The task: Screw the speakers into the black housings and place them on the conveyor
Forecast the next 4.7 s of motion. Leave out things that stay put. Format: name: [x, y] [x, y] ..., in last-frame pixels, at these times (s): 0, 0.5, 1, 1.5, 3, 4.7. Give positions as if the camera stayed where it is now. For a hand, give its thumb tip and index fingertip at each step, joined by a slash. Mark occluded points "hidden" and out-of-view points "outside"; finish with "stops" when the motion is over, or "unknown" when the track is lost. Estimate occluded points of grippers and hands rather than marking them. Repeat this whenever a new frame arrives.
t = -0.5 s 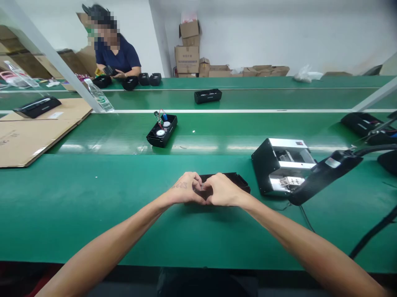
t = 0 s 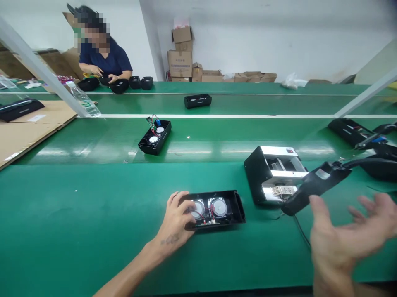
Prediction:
black housing with two speakers: [212, 210] [209, 211] [217, 204] [222, 201] [218, 204] [209, 206]
black electric screwdriver: [315, 186] [330, 198] [387, 205] [366, 196] [309, 218] hidden
left hand: [193, 224]/[195, 225] [189, 220]/[192, 223] [203, 214]/[203, 216] [207, 216]/[208, 217] [205, 219]/[205, 216] [218, 217]/[223, 224]
right hand: [302, 194]/[344, 182] [368, 200]/[319, 182] [341, 187]/[350, 186] [316, 186]/[322, 180] [258, 207]/[264, 194] unknown

